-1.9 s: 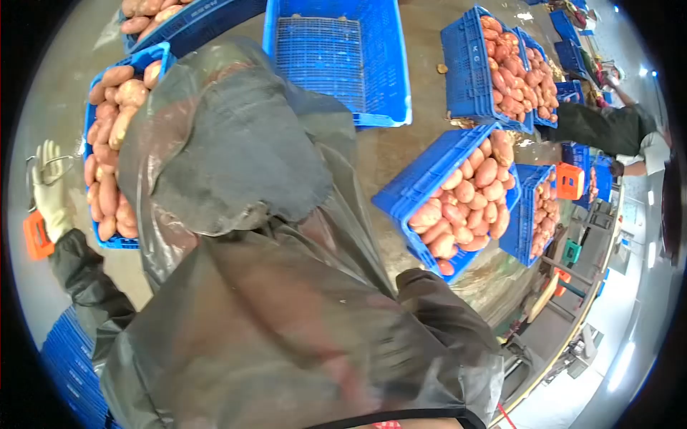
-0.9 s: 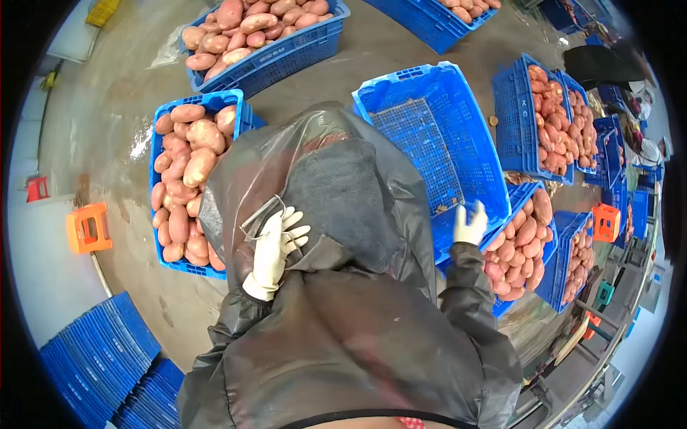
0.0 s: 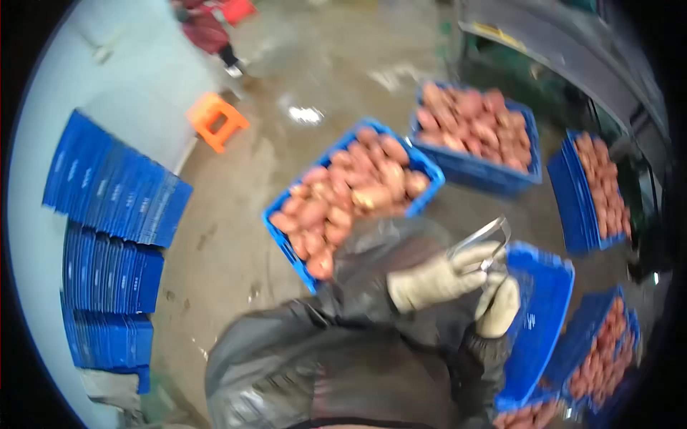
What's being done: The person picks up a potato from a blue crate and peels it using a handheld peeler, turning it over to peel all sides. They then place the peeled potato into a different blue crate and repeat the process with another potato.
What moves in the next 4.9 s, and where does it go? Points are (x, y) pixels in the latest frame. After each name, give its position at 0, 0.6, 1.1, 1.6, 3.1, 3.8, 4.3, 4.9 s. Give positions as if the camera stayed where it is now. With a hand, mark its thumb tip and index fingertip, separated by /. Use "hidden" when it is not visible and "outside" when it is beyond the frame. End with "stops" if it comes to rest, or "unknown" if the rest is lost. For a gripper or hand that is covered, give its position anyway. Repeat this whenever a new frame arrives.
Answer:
metal handheld peeler: (483, 245) (528, 298) (539, 328) (545, 348) hidden hidden (509, 316) (498, 308)
empty blue plastic crate: (531, 316) (531, 316) (531, 316) (531, 316) (525, 335) (515, 323) (524, 319) (524, 319)
large oblong red potato: (371, 197) (388, 192) (480, 303) (481, 315) (427, 279) (434, 288) (465, 312) (463, 317)
left hand: (476, 265)/(488, 247) (395, 206)/(398, 186) (483, 316)/(497, 295) (483, 332)/(498, 305) (431, 283)/(438, 276) (438, 303)/(447, 279) (481, 324)/(480, 291) (466, 338)/(478, 296)
right hand: (511, 278)/(495, 282) (564, 302)/(556, 288) (419, 353)/(407, 350) (567, 336)/(566, 327) (546, 396)/(545, 397) (477, 327)/(479, 325) (555, 317)/(543, 307) (541, 307)/(526, 304)

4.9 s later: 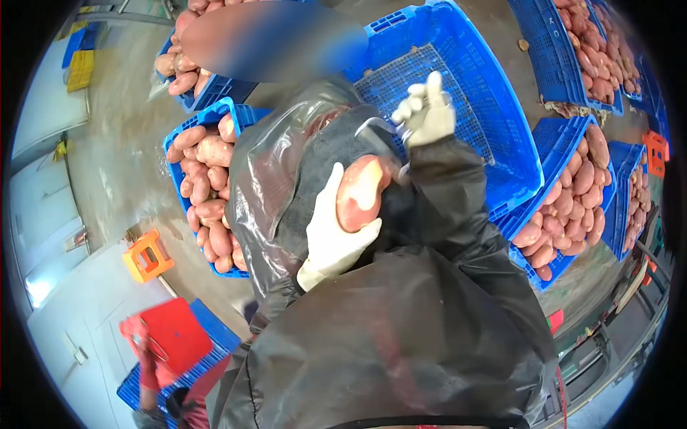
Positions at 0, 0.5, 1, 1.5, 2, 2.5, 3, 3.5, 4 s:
metal handheld peeler: (384, 144) (407, 138) (391, 161) (372, 188) (367, 184) (391, 168) (359, 186) (361, 177) (373, 167)
large oblong red potato: (362, 193) (362, 195) (357, 192) (361, 197) (357, 191) (342, 200) (346, 193) (346, 192) (350, 184)
left hand: (377, 225)/(335, 173) (376, 224)/(335, 163) (369, 226)/(332, 163) (373, 232)/(337, 168) (371, 225)/(332, 166) (144, 333)/(132, 318) (348, 229)/(314, 177) (357, 222)/(333, 174) (347, 208)/(334, 173)
right hand: (441, 79)/(415, 98) (441, 101)/(434, 107) (453, 98)/(437, 108) (451, 109)/(427, 144) (423, 101)/(414, 121) (431, 104)/(421, 124) (413, 93)/(402, 130) (433, 87)/(423, 105) (433, 82)/(426, 103)

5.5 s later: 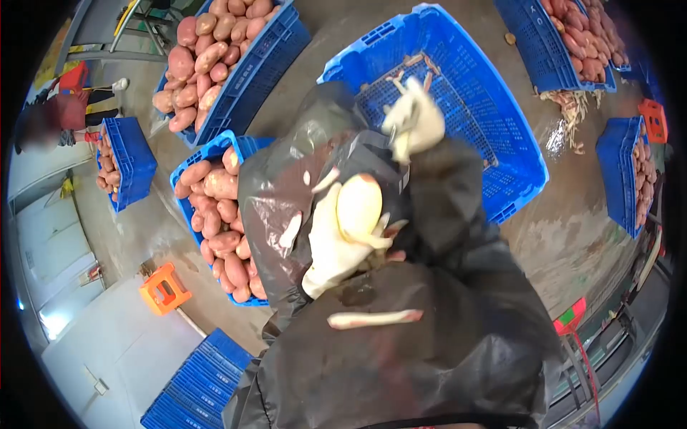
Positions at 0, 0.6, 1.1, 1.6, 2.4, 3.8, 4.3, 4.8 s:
metal handheld peeler: (389, 156) (371, 159) (383, 150) (368, 151) (371, 167) (411, 138) (373, 170) (375, 170)
large oblong red potato: (359, 207) (342, 213) (344, 215) (347, 209) (357, 201) (351, 204) (359, 203) (357, 198)
left hand: (388, 224)/(351, 182) (365, 244)/(344, 188) (357, 241)/(339, 187) (373, 229)/(336, 170) (369, 223)/(346, 175) (369, 224)/(332, 177) (377, 232)/(343, 170) (369, 225)/(350, 179)
right hand: (392, 94)/(394, 118) (415, 104)/(409, 138) (438, 87)/(431, 112) (400, 78)/(395, 97) (397, 92)/(399, 120) (462, 93)/(450, 111) (417, 86)/(415, 112) (402, 101)/(401, 126)

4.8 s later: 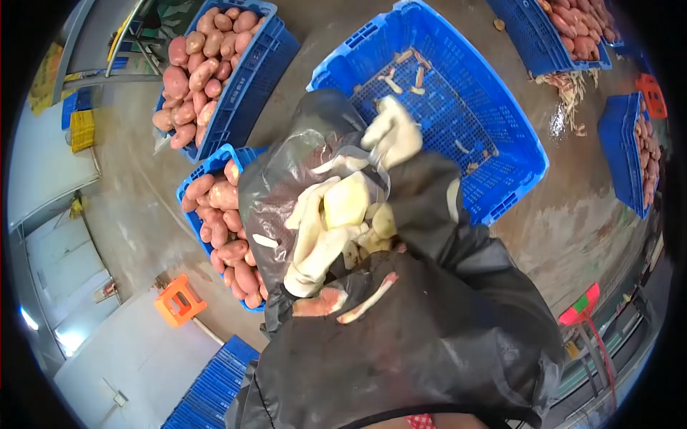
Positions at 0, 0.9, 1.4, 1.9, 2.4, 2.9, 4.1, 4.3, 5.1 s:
metal handheld peeler: (365, 174) (359, 176) (366, 157) (351, 187) (412, 122) (366, 150) (436, 174) (423, 158) (365, 99)
large oblong red potato: (348, 204) (347, 214) (338, 219) (337, 228) (76, 92) hidden hidden hidden hidden
left hand: (360, 230)/(341, 186) (364, 234)/(338, 188) (328, 227)/(332, 194) (345, 240)/(347, 194) (64, 95)/(90, 60) (299, 210)/(284, 178) (224, 191)/(205, 198) (249, 278)/(231, 289) (289, 308)/(298, 296)
right hand: (386, 103)/(387, 128) (361, 110)/(363, 130) (398, 87)/(398, 107) (395, 83)/(374, 100) (445, 41)/(443, 69) (364, 146)/(358, 136) (432, 148)/(427, 149) (452, 141)/(442, 149) (303, 86)/(309, 79)

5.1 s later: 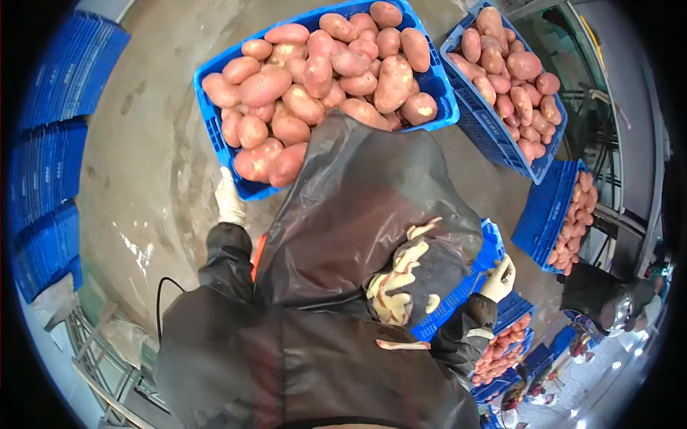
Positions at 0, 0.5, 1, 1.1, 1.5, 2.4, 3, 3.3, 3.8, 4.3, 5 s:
metal handheld peeler: (472, 271) (495, 246) (495, 262) (492, 271) (504, 295) (472, 302) (451, 306) (467, 311) (465, 298) (463, 302) (445, 294)
red potato with a pale patch: (420, 108) (420, 108) (420, 108) (420, 108) (424, 106) (436, 99) (466, 307) (456, 304) (458, 310) (464, 307) (455, 301)
left hand: (225, 168)/(240, 172) (285, 198)/(299, 200) (303, 225)/(300, 227) (280, 181)/(282, 180) (438, 109)/(436, 98) (435, 112)/(443, 97) (462, 321)/(474, 289) (436, 319)/(476, 292) (437, 321)/(478, 300) (443, 322)/(478, 296) (442, 313)/(470, 288)
right hand: (505, 258)/(504, 255) (507, 265)/(505, 263) (484, 269)/(486, 264) (481, 277)/(484, 272) (507, 303)/(508, 298) (507, 331)/(505, 320) (480, 312)/(475, 312) (492, 309)/(487, 311) (487, 309)/(479, 307) (484, 315)/(477, 316) (485, 303)/(477, 303)

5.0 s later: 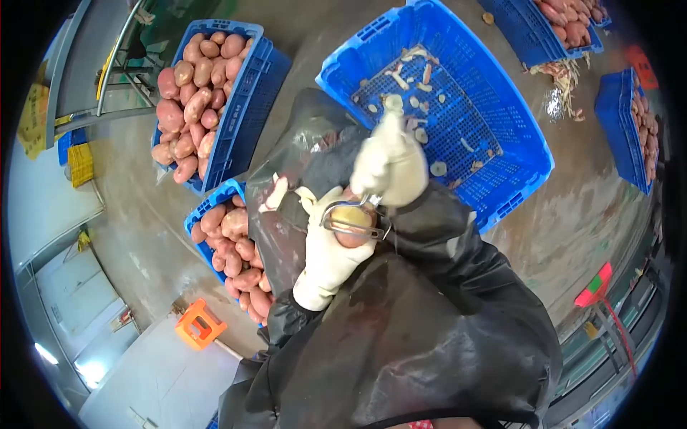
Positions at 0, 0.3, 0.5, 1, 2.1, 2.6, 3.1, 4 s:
metal handheld peeler: (356, 218) (361, 197) (383, 149) (360, 211) (347, 200) (346, 206) (363, 163) (354, 152)
red potato with a pale patch: (352, 219) (354, 213) (350, 219) (352, 215) (340, 212) (340, 209) (336, 199) (321, 201)
left hand: (370, 236)/(338, 191) (370, 236)/(340, 194) (374, 245)/(353, 196) (371, 238)/(341, 189) (366, 239)/(319, 190) (363, 232)/(330, 190) (346, 219)/(327, 177) (305, 199)/(323, 185)
right hand: (404, 98)/(401, 119) (394, 111)/(388, 130) (439, 83)/(431, 107) (409, 122)/(404, 148) (374, 107)/(375, 134) (401, 104)/(397, 134) (415, 92)/(409, 114) (385, 101)/(384, 124)

